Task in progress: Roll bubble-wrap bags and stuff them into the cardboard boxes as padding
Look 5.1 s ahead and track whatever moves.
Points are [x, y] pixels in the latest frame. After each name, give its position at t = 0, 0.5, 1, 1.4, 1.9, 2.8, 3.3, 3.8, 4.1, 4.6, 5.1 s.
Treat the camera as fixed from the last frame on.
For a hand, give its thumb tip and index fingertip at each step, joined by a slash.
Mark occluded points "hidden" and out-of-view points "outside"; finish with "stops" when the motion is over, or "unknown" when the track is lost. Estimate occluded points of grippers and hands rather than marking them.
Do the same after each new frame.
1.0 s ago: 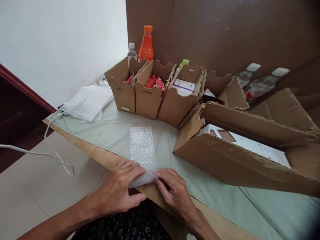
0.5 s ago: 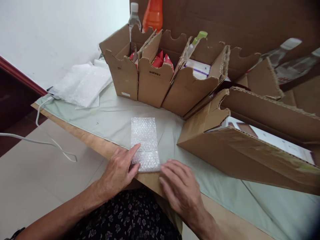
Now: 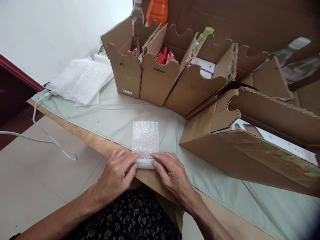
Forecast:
bubble-wrap bag: [146, 145] [146, 147] [147, 147] [146, 148] [153, 169] [246, 127] [227, 130] [215, 132] stops
cardboard box with white carton: [250, 143] [250, 143] [250, 143] [250, 143] [250, 143] [250, 143] [250, 143] [250, 143] [274, 161] [273, 166] [311, 230]
left hand: [134, 161]/[142, 156] [137, 162]/[143, 156] [138, 157]/[143, 149] [137, 146]/[139, 138] [155, 166]/[150, 145] [180, 169]/[190, 162] [180, 168]/[189, 161] [182, 159]/[187, 133] [208, 166]/[204, 131] [182, 180]/[183, 147] [197, 218]/[208, 181]
right hand: [157, 162]/[151, 156] [155, 161]/[149, 155] [155, 158]/[148, 153] [155, 158]/[150, 152] [164, 187]/[168, 160] [248, 115]/[245, 126] [228, 128]/[242, 140] outside [283, 198]/[282, 190] [278, 212]/[280, 206] outside/[299, 236]

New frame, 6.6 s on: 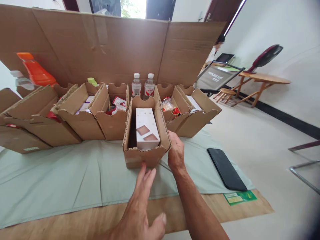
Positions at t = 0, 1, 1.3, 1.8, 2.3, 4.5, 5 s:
cardboard box with white carton: [146, 137] [143, 97] stops
cardboard box with dark red pouch: [114, 113] [114, 113] [111, 113] [128, 139] [150, 173] [123, 135] [123, 135]
left hand: [156, 210]/[152, 171] [87, 188]/[92, 176] [85, 188]/[91, 178] [73, 190]/[66, 169] [102, 190]/[102, 163] outside outside
right hand: [169, 132]/[161, 131] [128, 132]/[126, 118] [117, 117]/[115, 116] unknown

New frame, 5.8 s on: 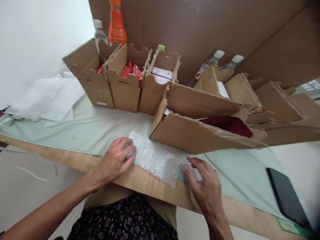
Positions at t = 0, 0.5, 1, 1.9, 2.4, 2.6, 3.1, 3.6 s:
bubble-wrap bag: [155, 159] [157, 160] [157, 160] [143, 163] [135, 157] [135, 156] [135, 158] [134, 160]
left hand: [131, 154]/[136, 150] [139, 161]/[143, 159] [138, 163]/[143, 161] [138, 184]/[148, 183] [124, 172]/[128, 159] [124, 171]/[129, 158] [126, 167]/[131, 161] [126, 168]/[131, 163]
right hand: [184, 164]/[182, 159] [187, 183]/[183, 179] [179, 162]/[177, 159] [166, 191]/[164, 166] [150, 165]/[148, 155] [149, 175]/[145, 168] [150, 169]/[146, 163] [146, 169]/[141, 163]

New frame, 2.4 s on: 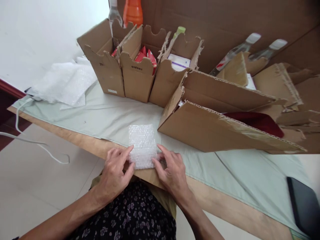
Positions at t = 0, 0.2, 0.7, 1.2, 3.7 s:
left hand: [131, 159]/[136, 147] [131, 158]/[137, 147] [134, 155]/[138, 150] [134, 156]/[139, 152] [184, 123]/[178, 98]
right hand: [157, 157]/[156, 147] [156, 166]/[152, 158] [157, 160]/[153, 154] [153, 159]/[148, 153] [249, 151]/[246, 151]

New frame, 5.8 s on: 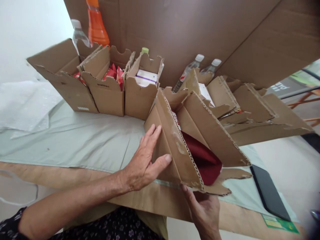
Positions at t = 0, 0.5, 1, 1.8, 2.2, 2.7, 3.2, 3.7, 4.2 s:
cardboard box with dark red pouch: [190, 143] [182, 138] [181, 125] [174, 110] [172, 104] [174, 97] [175, 79] stops
cardboard box with white and purple packs: [143, 85] [143, 85] [143, 85] [143, 85] [143, 85] [143, 85] [143, 85] [140, 94] [186, 168]
left hand: [169, 155]/[161, 124] [167, 179]/[159, 128] [161, 155]/[162, 119] [152, 136]/[153, 122] [156, 135]/[154, 116] [161, 129]/[157, 108] [127, 178]/[143, 167] [114, 167]/[118, 152] [121, 169]/[112, 142]
right hand: [183, 182]/[191, 176] [182, 172]/[184, 169] [183, 158]/[184, 156] [179, 140]/[179, 134] [176, 134]/[178, 124] [168, 134]/[175, 119] [171, 117]/[171, 101] [155, 112]/[150, 115] [229, 198]/[233, 175]

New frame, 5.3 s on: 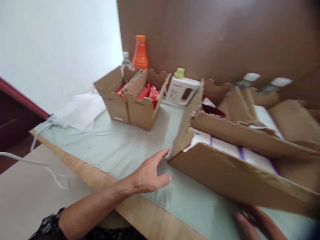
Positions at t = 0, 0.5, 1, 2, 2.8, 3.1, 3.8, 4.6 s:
bubble-wrap bag: hidden [77, 119] [102, 162] [180, 225] outside outside [166, 211] [171, 227]
left hand: [168, 178]/[169, 149] [81, 125]/[84, 123] [93, 178]/[94, 184] [143, 210]/[151, 215] [149, 203]/[147, 208] [137, 238]/outside [150, 223]/[162, 203] [125, 215]/[137, 219]

